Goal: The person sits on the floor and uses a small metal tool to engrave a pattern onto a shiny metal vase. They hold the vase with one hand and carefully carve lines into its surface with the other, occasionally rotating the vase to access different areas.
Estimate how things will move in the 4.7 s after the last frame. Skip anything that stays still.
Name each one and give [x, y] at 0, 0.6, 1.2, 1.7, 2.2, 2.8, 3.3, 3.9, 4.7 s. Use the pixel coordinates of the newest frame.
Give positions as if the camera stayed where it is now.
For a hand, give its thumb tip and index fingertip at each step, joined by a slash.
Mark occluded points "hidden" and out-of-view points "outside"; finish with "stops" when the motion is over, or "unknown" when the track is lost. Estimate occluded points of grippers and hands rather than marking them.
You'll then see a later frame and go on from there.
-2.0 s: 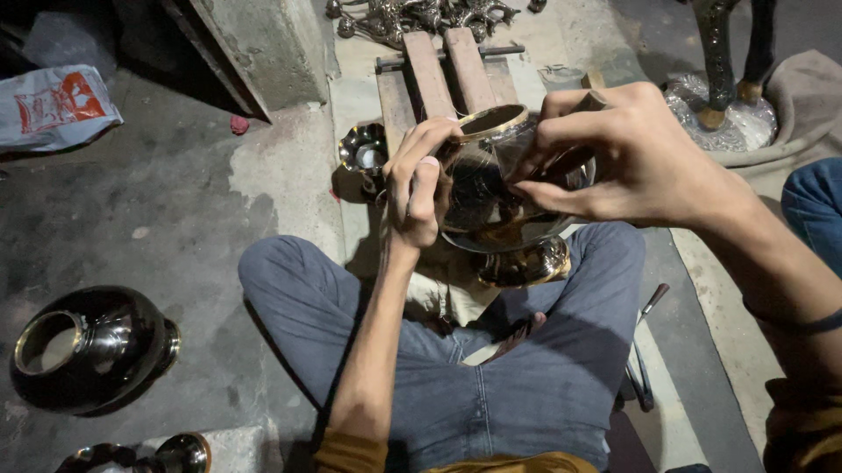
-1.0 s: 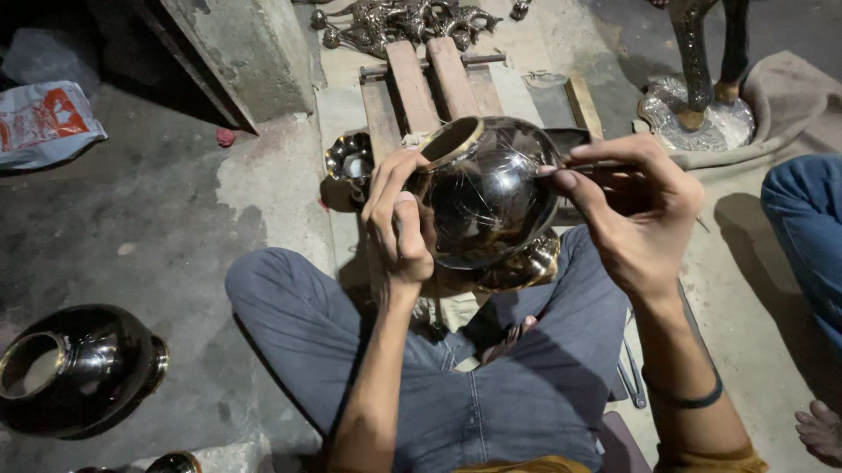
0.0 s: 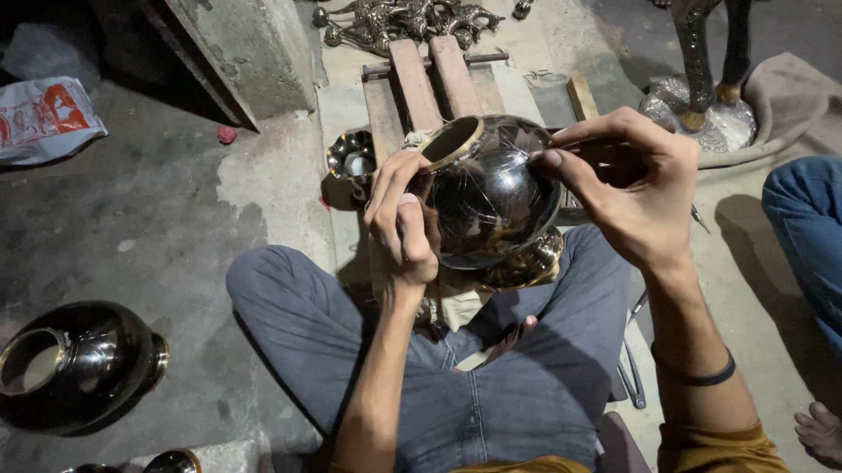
slim metal engraving tool: [585, 147] [594, 149] [600, 156] [603, 191] [603, 206] [597, 217] [591, 231] [584, 256] [584, 259]
right hand: [554, 154]/[563, 135] [553, 158]/[563, 152] [553, 164]/[563, 154] [555, 188]/[567, 181] [548, 196]/[562, 193] [550, 202]/[569, 201] [544, 213]/[563, 213] [536, 233]/[555, 237] [541, 238]/[558, 242]

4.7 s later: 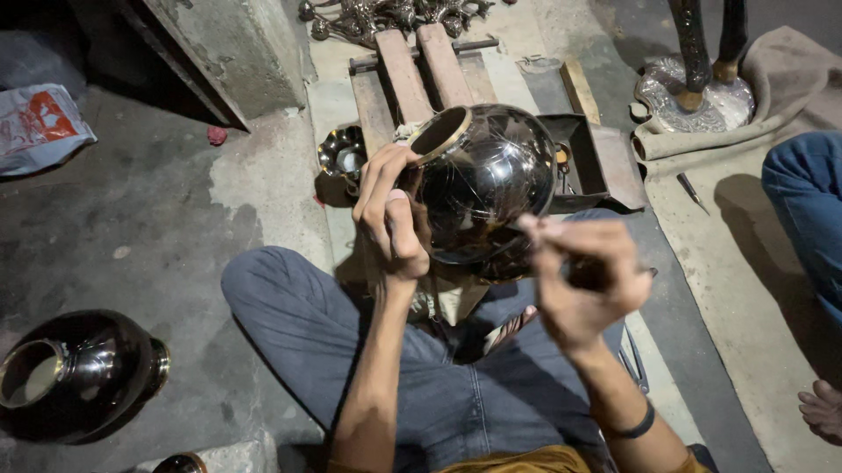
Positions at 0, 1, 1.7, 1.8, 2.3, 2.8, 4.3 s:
glossy black engraved metal vase with gold rim: [483, 188] [497, 204] [496, 209] [496, 209] [495, 209] [494, 206] [489, 192]
slim metal engraving tool: [581, 247] [582, 163] [571, 178] [572, 177] [559, 165] [559, 159] [545, 153]
left hand: [400, 194]/[410, 154] [445, 148]/[469, 130] [451, 161]/[474, 137] [450, 160]/[475, 136] [447, 159]/[470, 135] [444, 154]/[468, 131] [426, 137]/[452, 119]
right hand: [536, 227]/[554, 230] [545, 177]/[551, 146] [528, 195]/[530, 167] [527, 194]/[530, 169] [518, 195]/[516, 175] [523, 192]/[520, 171] [511, 185]/[508, 164]

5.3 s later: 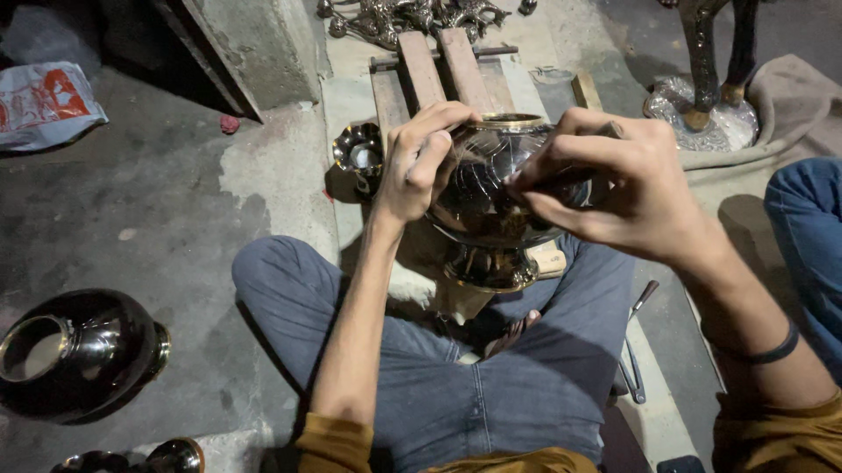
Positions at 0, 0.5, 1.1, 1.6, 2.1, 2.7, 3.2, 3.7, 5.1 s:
slim metal engraving tool: [566, 160] [563, 162] [563, 166] [566, 168] [625, 260] [558, 268] [555, 264] [552, 261] hidden
left hand: [446, 134]/[470, 121] [444, 136]/[468, 121] [442, 135]/[466, 121] [439, 136]/[465, 119] [436, 139]/[461, 121] [453, 161]/[468, 127] [595, 248]/[599, 205] [428, 165]/[458, 127] [428, 149]/[467, 124]
right hand: [531, 197]/[538, 170] [532, 204]/[534, 178] [548, 216]/[548, 187] [545, 220]/[547, 188] [633, 248]/[625, 248] [537, 253]/[532, 255] [540, 255]/[538, 248] [526, 250]/[530, 254] [536, 268]/[521, 221]

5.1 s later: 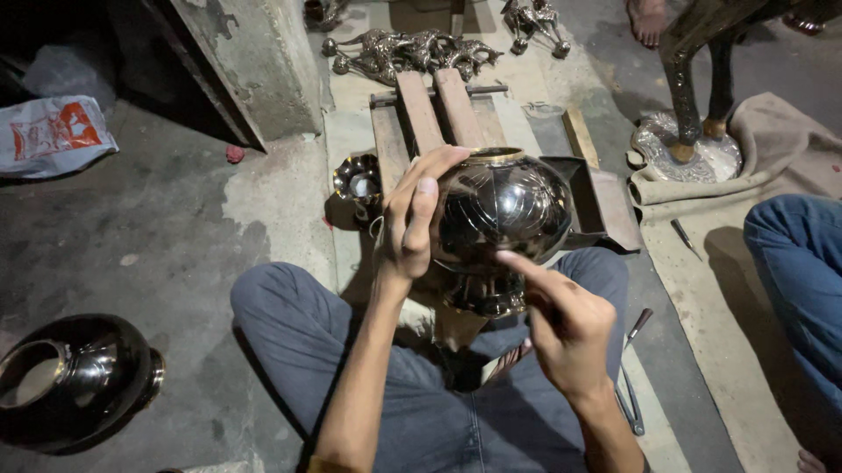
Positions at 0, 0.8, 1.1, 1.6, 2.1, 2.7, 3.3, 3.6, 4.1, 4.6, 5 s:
glossy black engraved metal vase with gold rim: [495, 219] [488, 221] [486, 220] [479, 221] [480, 221] [482, 221] [480, 222] [474, 235] [479, 229] [467, 225] [477, 224]
slim metal engraving tool: hidden [552, 300] [550, 298] [550, 299] [550, 299] [548, 310] [541, 311] [528, 323] [550, 318] [558, 300] [563, 296]
left hand: [423, 179]/[459, 156] [524, 218]/[527, 178] [460, 200]/[477, 167] [563, 305]/[577, 265] [496, 327]/[511, 302] [523, 263]/[485, 192] [462, 165]/[476, 152] [381, 208]/[451, 186] [409, 190]/[443, 169] [387, 183]/[427, 170] [400, 181]/[436, 164]
right hand: [528, 293]/[511, 247] [528, 271]/[561, 228] [525, 272]/[559, 227] [531, 287]/[551, 245] [526, 271]/[561, 229] [521, 290]/[558, 244] [515, 292]/[549, 246] [507, 307]/[537, 265] [521, 300]/[545, 257] [535, 274]/[542, 242] [536, 274]/[548, 238]

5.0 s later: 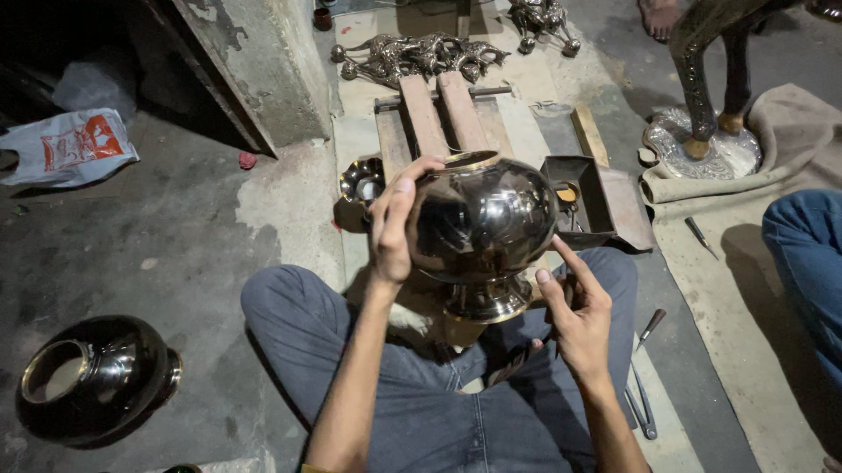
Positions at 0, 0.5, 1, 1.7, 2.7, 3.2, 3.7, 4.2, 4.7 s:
slim metal engraving tool: [568, 297] [581, 299] [615, 258] [575, 245] [572, 261] [572, 262] [573, 260] [573, 258] [583, 254]
left hand: [401, 184]/[438, 167] [415, 179]/[445, 166] [418, 182]/[445, 167] [413, 183]/[443, 165] [408, 213]/[423, 180] stops
right hand: [541, 275]/[554, 238] [566, 267]/[560, 247] [598, 259]/[627, 212] [552, 234]/[587, 218] [540, 241]/[558, 243] [537, 241]/[554, 246] [547, 243]/[563, 240] [544, 242]/[559, 245] [563, 241]/[570, 239]

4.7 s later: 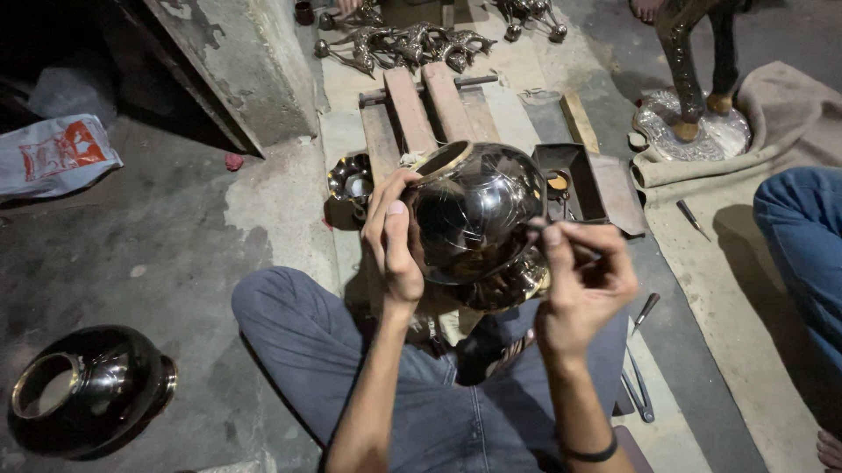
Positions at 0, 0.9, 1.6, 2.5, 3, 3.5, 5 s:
glossy black engraved metal vase with gold rim: [475, 217] [483, 219] [478, 220] [468, 220] [464, 224] [464, 241] [462, 251]
slim metal engraving tool: [575, 243] [580, 207] [589, 178] [597, 179] [610, 193] [589, 212] [559, 209]
left hand: [394, 209]/[411, 179] [488, 209]/[490, 167] [437, 164]/[463, 150] [411, 161]/[447, 152] [400, 179]/[435, 163] [400, 208]/[436, 185] [424, 218]/[439, 200]
right hand: [554, 231]/[562, 229] [573, 204]/[578, 195] [572, 183]/[576, 160] [613, 183]/[615, 162] [607, 195]/[612, 173] [563, 214]/[575, 193] [510, 220]/[516, 210]

